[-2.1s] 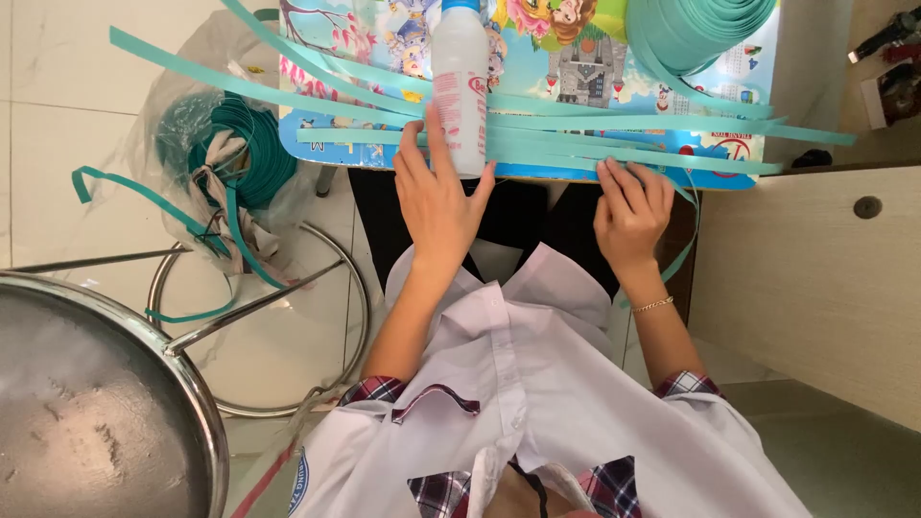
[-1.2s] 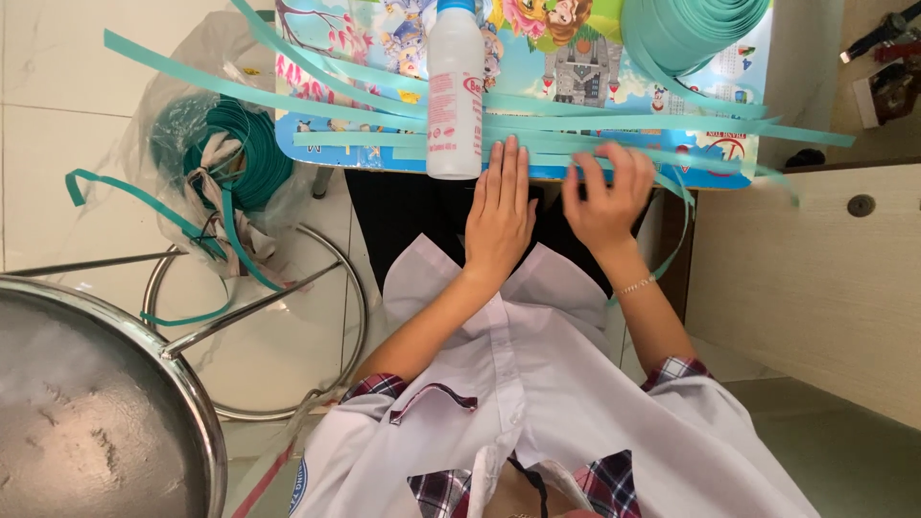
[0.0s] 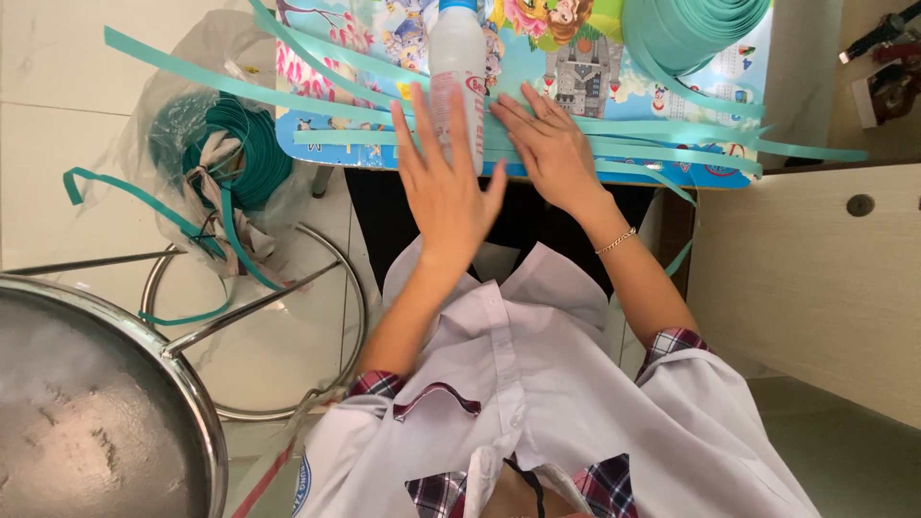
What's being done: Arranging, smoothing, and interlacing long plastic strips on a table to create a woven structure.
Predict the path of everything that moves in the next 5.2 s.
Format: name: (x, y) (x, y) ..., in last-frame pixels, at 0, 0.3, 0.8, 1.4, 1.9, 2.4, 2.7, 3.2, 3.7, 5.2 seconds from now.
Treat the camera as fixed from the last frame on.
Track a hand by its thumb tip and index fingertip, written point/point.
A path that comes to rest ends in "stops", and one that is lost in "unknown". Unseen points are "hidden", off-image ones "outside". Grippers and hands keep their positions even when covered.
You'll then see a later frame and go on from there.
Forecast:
cut teal plastic strip: hidden hidden hidden hidden (537, 201) (469, 191) (471, 176) (489, 168) (496, 166) (528, 172)
left hand: (500, 157)/(456, 91) (472, 144)/(430, 89) (477, 149)/(453, 83) (495, 135)/(462, 81) (488, 256)/(490, 240) (423, 180)/(408, 187) (414, 160)/(405, 163) (482, 158)/(456, 108) (495, 212)/(502, 180) (487, 197)/(526, 159)
right hand: (514, 134)/(493, 106) (515, 135)/(493, 109) (517, 133)/(504, 106) (512, 202)/(506, 192) (485, 256)/(482, 254) (503, 194)/(507, 195) (491, 182)/(486, 175) (493, 168)/(492, 170) (503, 164)/(499, 165) (619, 174)/(620, 150)

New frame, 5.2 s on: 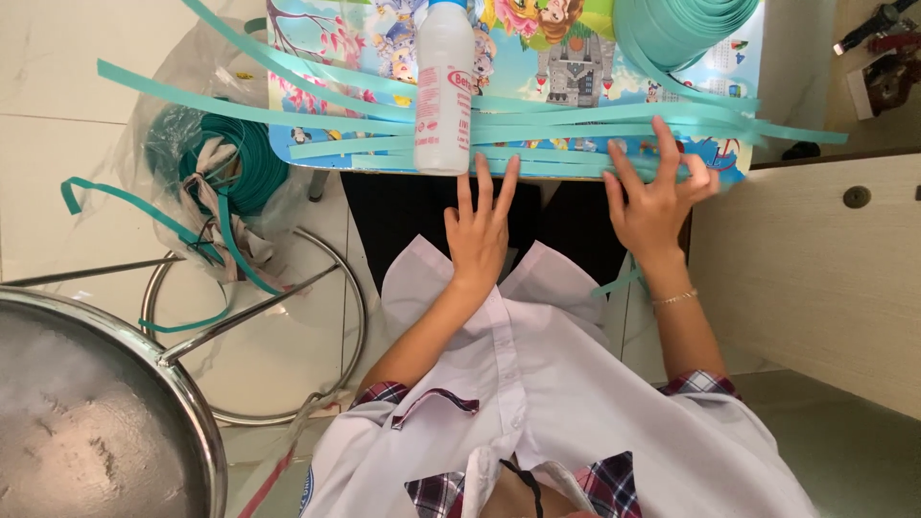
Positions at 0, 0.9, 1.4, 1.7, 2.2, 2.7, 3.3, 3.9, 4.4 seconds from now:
left hand: (478, 197)/(516, 158) (493, 185)/(498, 153) (495, 172)/(509, 135) (498, 172)/(512, 133) (495, 172)/(511, 137) (497, 169)/(511, 133) (498, 170)/(507, 137) (504, 167)/(521, 129) (501, 162)/(520, 122)
right hand: (608, 170)/(608, 147) (542, 153)/(547, 120) (548, 159)/(551, 135) (554, 153)/(559, 131) (553, 155)/(560, 122) (552, 154)/(554, 116) (546, 159)/(550, 125) (549, 155)/(545, 116) (542, 145)/(549, 112)

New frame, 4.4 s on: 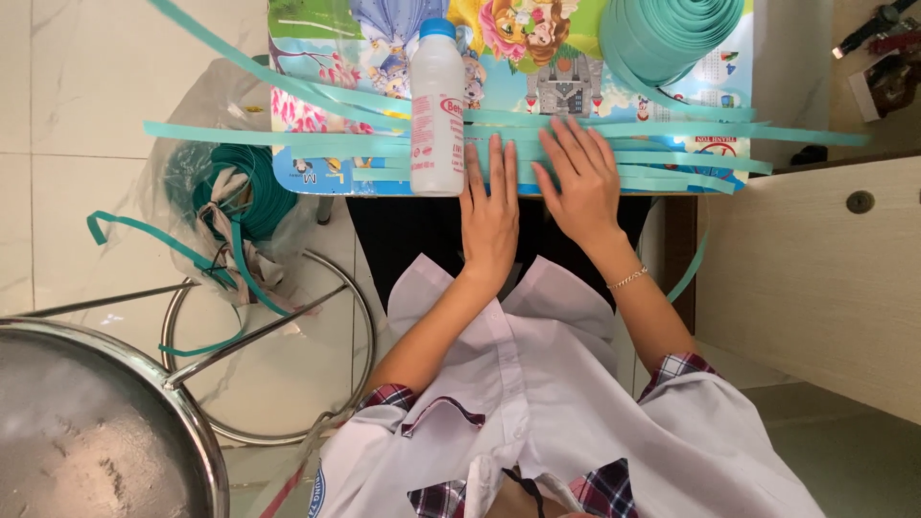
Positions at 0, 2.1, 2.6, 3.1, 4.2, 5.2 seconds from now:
large roll of light teal strapping: (671, 30) hidden hidden hidden (643, 303) (623, 311)
long teal plastic strip: hidden hidden (768, 409) (519, 289) (427, 329) (631, 283)
left hand: (494, 180)/(510, 141) (770, 170)/(779, 38) (695, 411)/(698, 417) (404, 289)/(399, 299) (409, 323)/(410, 323) (608, 422)/(601, 425)

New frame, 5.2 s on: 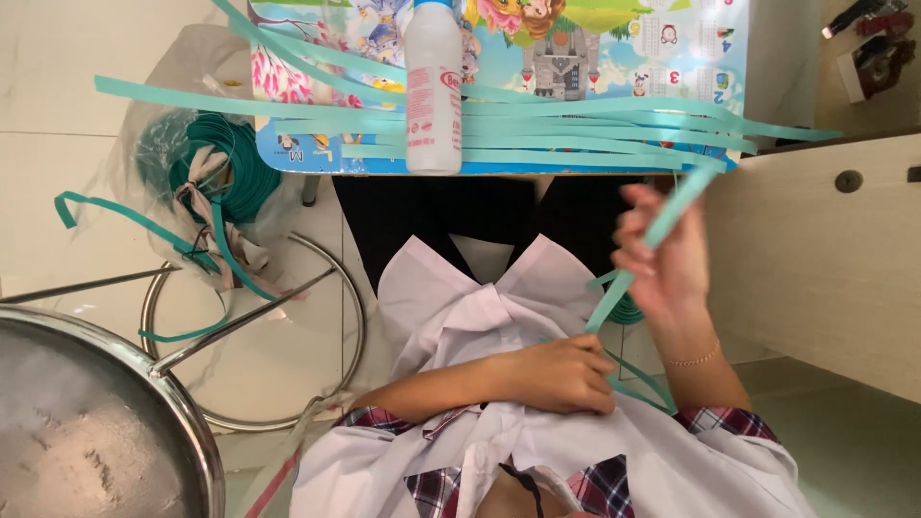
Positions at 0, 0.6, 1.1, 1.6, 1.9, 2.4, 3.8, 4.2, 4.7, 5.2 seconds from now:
long teal plastic strip: (633, 266) (539, 272) (526, 255) (526, 256) (526, 256) (522, 183) (526, 156) (516, 185) (515, 206) (515, 207)
left hand: (609, 405)/(601, 408) (510, 211)/(511, 201) (508, 179)/(511, 146) (502, 171)/(510, 138) (510, 157)/(520, 134) (487, 89)/(506, 96) (529, 155)/(527, 147) (514, 148)/(518, 134) (526, 153)/(516, 128) (521, 146)/(518, 118)
right hand: (679, 201)/(625, 189) (536, 219)/(514, 223) (522, 192)/(503, 198) (528, 183)/(508, 195) (528, 182)/(503, 180) (535, 191)/(546, 186) (532, 119)/(543, 114) (552, 124)/(547, 119) (557, 137)/(549, 123) (567, 132)/(554, 130)

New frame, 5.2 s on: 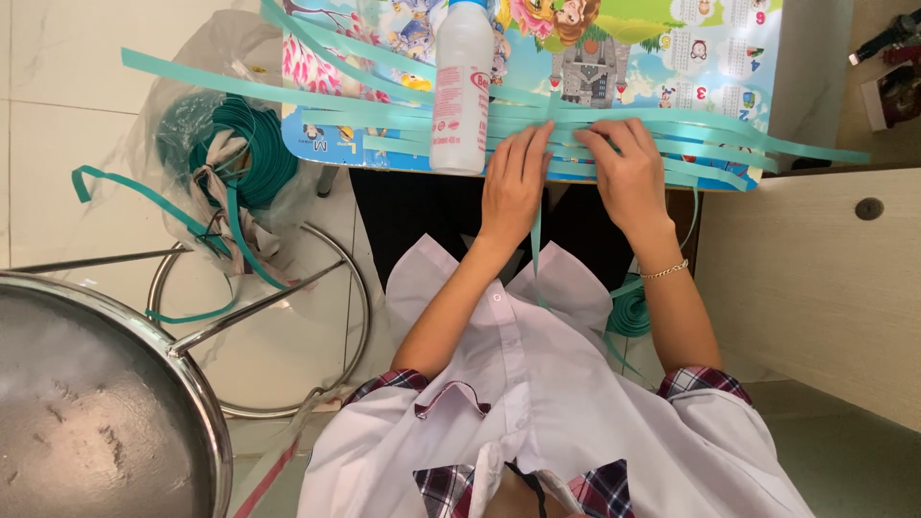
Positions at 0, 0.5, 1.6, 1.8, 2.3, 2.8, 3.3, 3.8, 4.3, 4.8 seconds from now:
long teal plastic strip: (538, 209) (538, 210) (544, 202) (542, 202) (533, 216) (527, 223) (523, 224) (522, 225) (521, 226) (526, 215)
left hand: (548, 148)/(548, 121) (544, 146)/(555, 116) (553, 142)/(547, 146) (547, 150)/(542, 148) (556, 171)/(540, 135) (555, 168)/(541, 131) (554, 170)/(543, 136) (553, 171)/(543, 139) (553, 171)/(545, 141) (558, 166)/(535, 147)
right hand: (595, 138)/(582, 135) (587, 142)/(581, 135) (578, 138)/(576, 134) (569, 141)/(571, 141) (578, 119)/(574, 113) (579, 108)/(572, 94) (579, 98)/(567, 89) (584, 82)/(568, 73) (593, 72)/(573, 64) (564, 126)/(562, 118)

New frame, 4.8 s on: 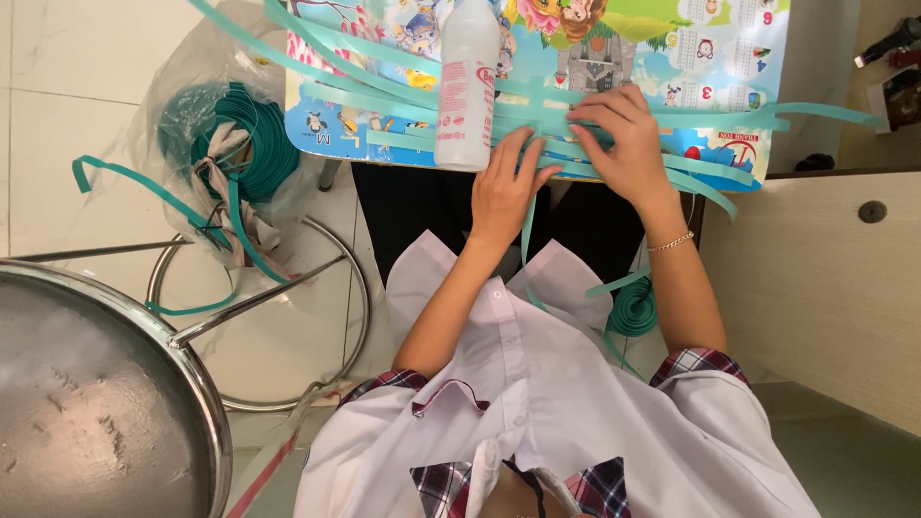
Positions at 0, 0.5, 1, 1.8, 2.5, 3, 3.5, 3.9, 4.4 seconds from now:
long teal plastic strip: (530, 213) (533, 201) (531, 202) (532, 203) (534, 202) (535, 198) (542, 189) (509, 194) (528, 127)
left hand: (563, 164)/(540, 144) (517, 171)/(535, 148) (498, 184)/(535, 149) (495, 184)/(534, 147) (510, 178)/(544, 147) (507, 181)/(543, 145) (554, 245)/(562, 250) (508, 271)/(512, 285) (533, 196)/(531, 158)
right hand: (569, 124)/(567, 116) (558, 125)/(564, 111) (552, 140)/(555, 112) (563, 141)/(559, 91) (571, 137)/(575, 112) (563, 117)/(537, 93) (565, 100)/(540, 61) (568, 82)/(547, 46) (571, 81)/(551, 40)

